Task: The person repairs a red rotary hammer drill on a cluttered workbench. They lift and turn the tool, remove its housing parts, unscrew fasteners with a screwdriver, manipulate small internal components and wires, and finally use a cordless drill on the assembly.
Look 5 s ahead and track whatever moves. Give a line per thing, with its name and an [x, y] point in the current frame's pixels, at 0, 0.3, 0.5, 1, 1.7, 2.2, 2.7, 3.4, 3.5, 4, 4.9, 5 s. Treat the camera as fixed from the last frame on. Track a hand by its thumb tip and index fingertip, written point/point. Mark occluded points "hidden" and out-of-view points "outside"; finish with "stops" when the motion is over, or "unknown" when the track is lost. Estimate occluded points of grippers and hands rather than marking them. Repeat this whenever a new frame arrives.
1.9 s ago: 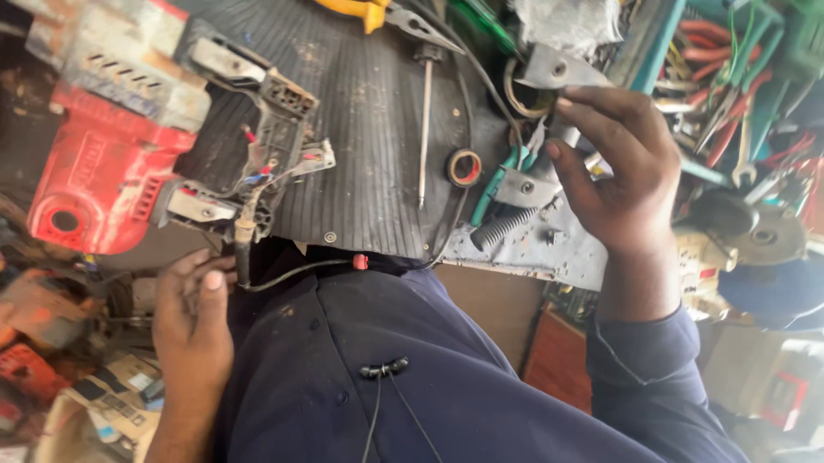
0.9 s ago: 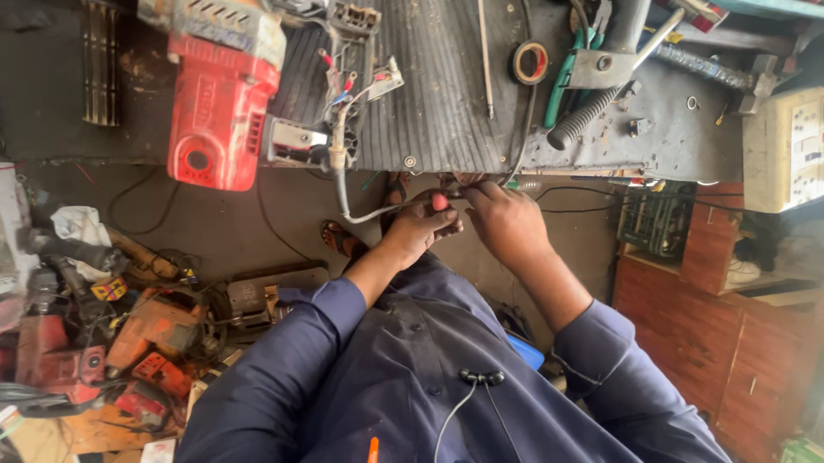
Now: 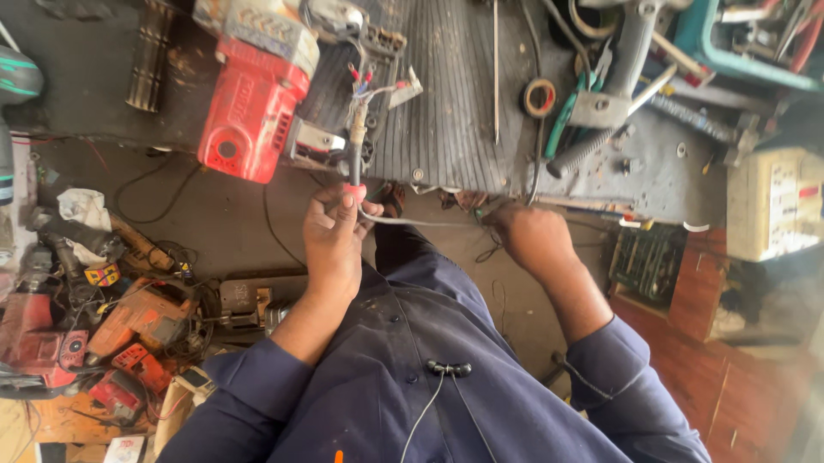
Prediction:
power cord with red strain-relief sleeve: [354, 194] [350, 171] [352, 169] [356, 170] [359, 176] [361, 181] [360, 185] [358, 177] [359, 174] [355, 166] [365, 156] [364, 160]
small white trigger switch with wires: [406, 89] [406, 89] [406, 89] [406, 89] [406, 89] hidden hidden hidden hidden hidden [402, 107] [403, 110]
left hand: [348, 198]/[350, 192] [347, 195]/[348, 192] [348, 200]/[353, 188] [354, 190]/[367, 189] [358, 202]/[370, 201] [360, 199]/[383, 212] [357, 200]/[380, 205] [365, 189]/[356, 181] [368, 187]/[357, 180] [360, 168]/[369, 185] [364, 163]/[353, 143] [365, 164]/[352, 142]
right hand: [498, 225]/[490, 221] [426, 223]/[417, 197] [387, 203]/[362, 181] [381, 138]/[380, 125] [376, 133]/[371, 117] [379, 142]/[355, 133] [374, 148]/[356, 135] [379, 162]/[358, 146] [379, 162]/[353, 149] [372, 142]/[356, 136] [391, 131]/[396, 115] [389, 134]/[394, 117]

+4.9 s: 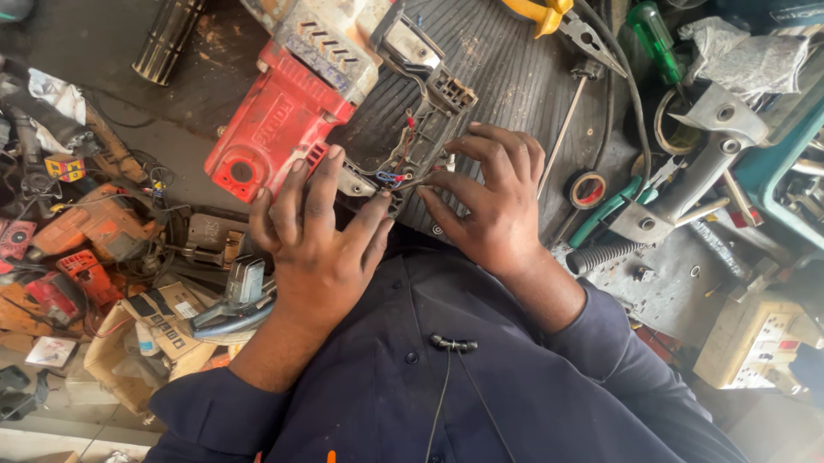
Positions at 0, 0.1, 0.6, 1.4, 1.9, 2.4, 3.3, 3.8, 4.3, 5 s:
power cord with red strain-relief sleeve: [389, 208] [386, 212] [381, 214] [378, 218] [383, 215] [381, 215] [380, 217] [378, 216] [382, 218] [373, 214]
small white trigger switch with wires: [444, 165] [444, 169] [447, 166] [446, 162] [446, 160] [445, 167] [444, 182] hidden hidden [444, 194]
left hand: [386, 219]/[381, 196] [386, 219]/[380, 194] [387, 220]/[379, 193] [382, 232]/[380, 197] [379, 234]/[383, 197] [381, 235]/[382, 197] [381, 234]/[383, 195] [378, 234]/[381, 195] [374, 248]/[384, 198] [381, 260]/[367, 234]
right hand: [425, 194]/[437, 183] [423, 196]/[435, 185] [396, 239]/[402, 195] [408, 226]/[415, 190] [422, 179]/[437, 164] [418, 169]/[415, 156] [440, 198]/[444, 177] [429, 197]/[447, 192] [409, 163]/[420, 148] [401, 199]/[409, 186]

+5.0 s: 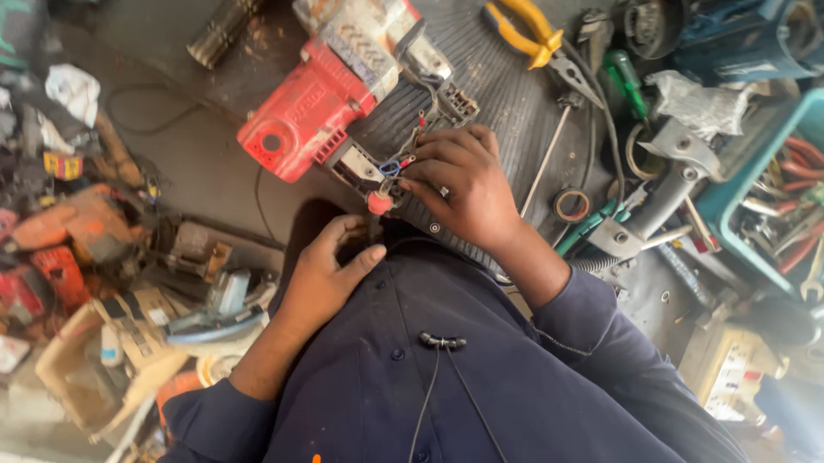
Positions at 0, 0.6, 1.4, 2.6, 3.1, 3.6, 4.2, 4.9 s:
small white trigger switch with wires: [444, 192] [449, 175] [442, 180] hidden hidden hidden hidden hidden
left hand: [381, 248]/[369, 225] [375, 235]/[373, 240] [372, 230]/[359, 220] [394, 222]/[389, 186] [383, 222]/[367, 168] [386, 217]/[385, 185] [384, 226]/[363, 197] [380, 240]/[383, 241]
right hand: [406, 190]/[415, 178] [420, 170]/[430, 164] [416, 178]/[411, 160] [413, 176]/[414, 162] [412, 181]/[411, 167] [407, 187]/[405, 169] [416, 177]/[418, 166] [410, 184]/[411, 171]

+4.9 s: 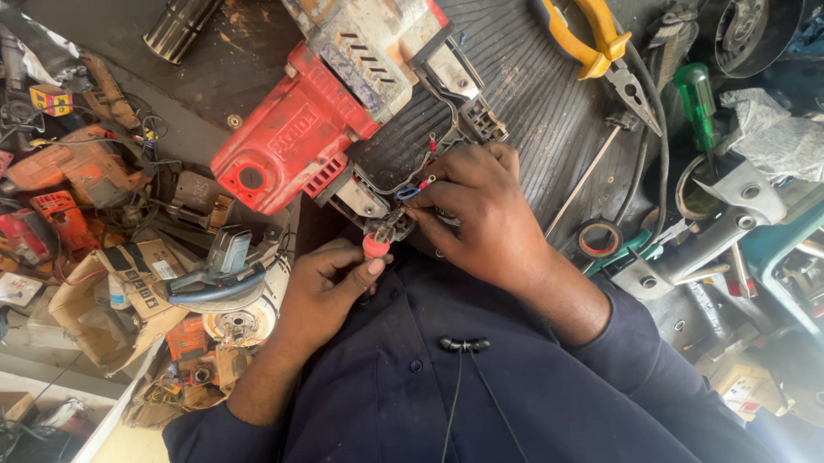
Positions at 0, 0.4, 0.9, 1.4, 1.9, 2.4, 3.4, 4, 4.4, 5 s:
power cord with red strain-relief sleeve: [375, 246] [377, 243] [377, 238] [368, 247] [376, 255] [376, 265] [376, 242] [375, 241] [371, 252] [374, 245]
left hand: [378, 266]/[382, 262] [383, 256]/[375, 284] [383, 253]/[382, 257] [377, 270]/[351, 244] [394, 256]/[377, 227] [380, 280]/[366, 242] [360, 291]/[373, 278] [353, 277]/[368, 270] [362, 268]/[374, 269] [381, 262]/[358, 241]

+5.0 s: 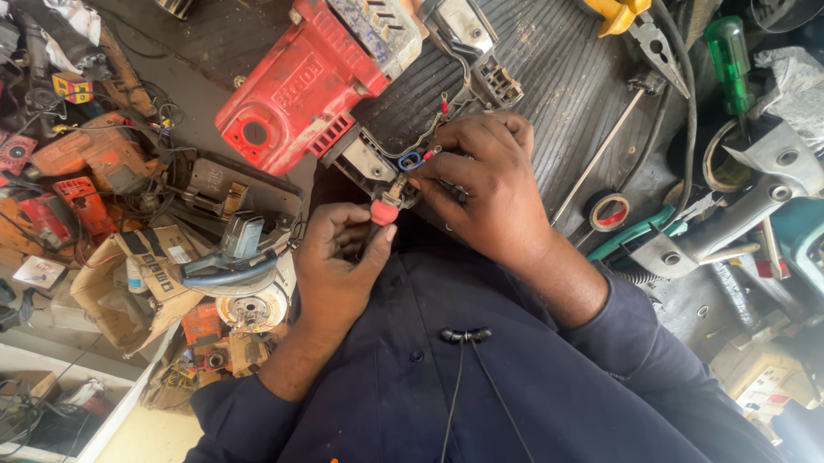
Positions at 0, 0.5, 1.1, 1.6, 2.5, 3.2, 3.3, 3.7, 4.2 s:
power cord with red strain-relief sleeve: [382, 212] [388, 202] [385, 201] [396, 207] [407, 205] [404, 210] [403, 211] [401, 214] [377, 213]
left hand: [390, 231]/[366, 209] [375, 213]/[396, 220] [372, 215]/[372, 215] [400, 213]/[397, 184] [400, 212]/[408, 172] [395, 204]/[396, 187] [397, 196]/[387, 196] [387, 194]/[390, 186] [369, 182]/[376, 176]
right hand: [420, 186]/[424, 173] [419, 188]/[421, 173] [420, 188]/[421, 173] [426, 191]/[433, 176] [433, 173]/[443, 167] [484, 168]/[500, 152] [494, 171]/[511, 152] [442, 198]/[463, 186] [402, 186]/[403, 185]

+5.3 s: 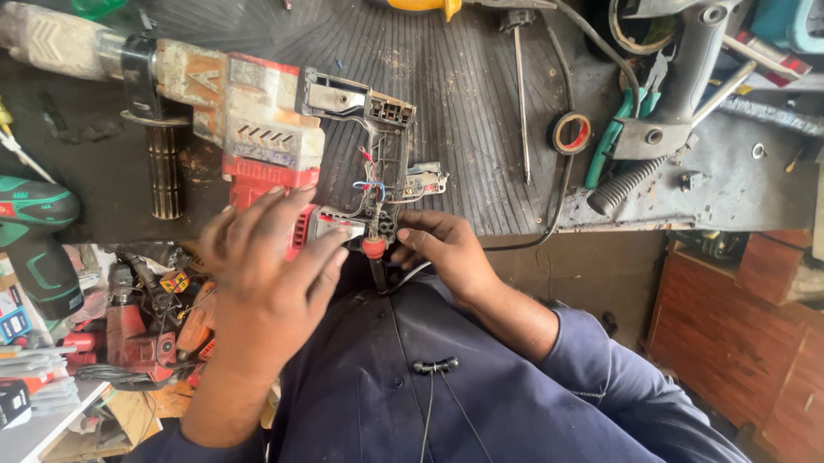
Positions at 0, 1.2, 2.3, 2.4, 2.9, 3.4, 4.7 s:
small white trigger switch with wires: [425, 180] [425, 180] [425, 180] [425, 180] [425, 180] [425, 181] [411, 198]
yellow-handled long-nose pliers: [444, 5] [444, 5] [441, 64] stops
small metal cord clamp: hidden hidden outside outside [395, 162] [426, 193] [364, 279]
left hand: [343, 251]/[339, 229] [306, 16]/outside outside [382, 1]/outside [364, 179]/[382, 147] [330, 28]/[333, 16] [347, 294]/[344, 277]
right hand: [402, 229]/[391, 219] [431, 134]/[448, 111] [452, 77]/[451, 57] [441, 74]/[444, 50] [399, 174]/[390, 159] [439, 198]/[435, 192] [376, 294]/[376, 275]

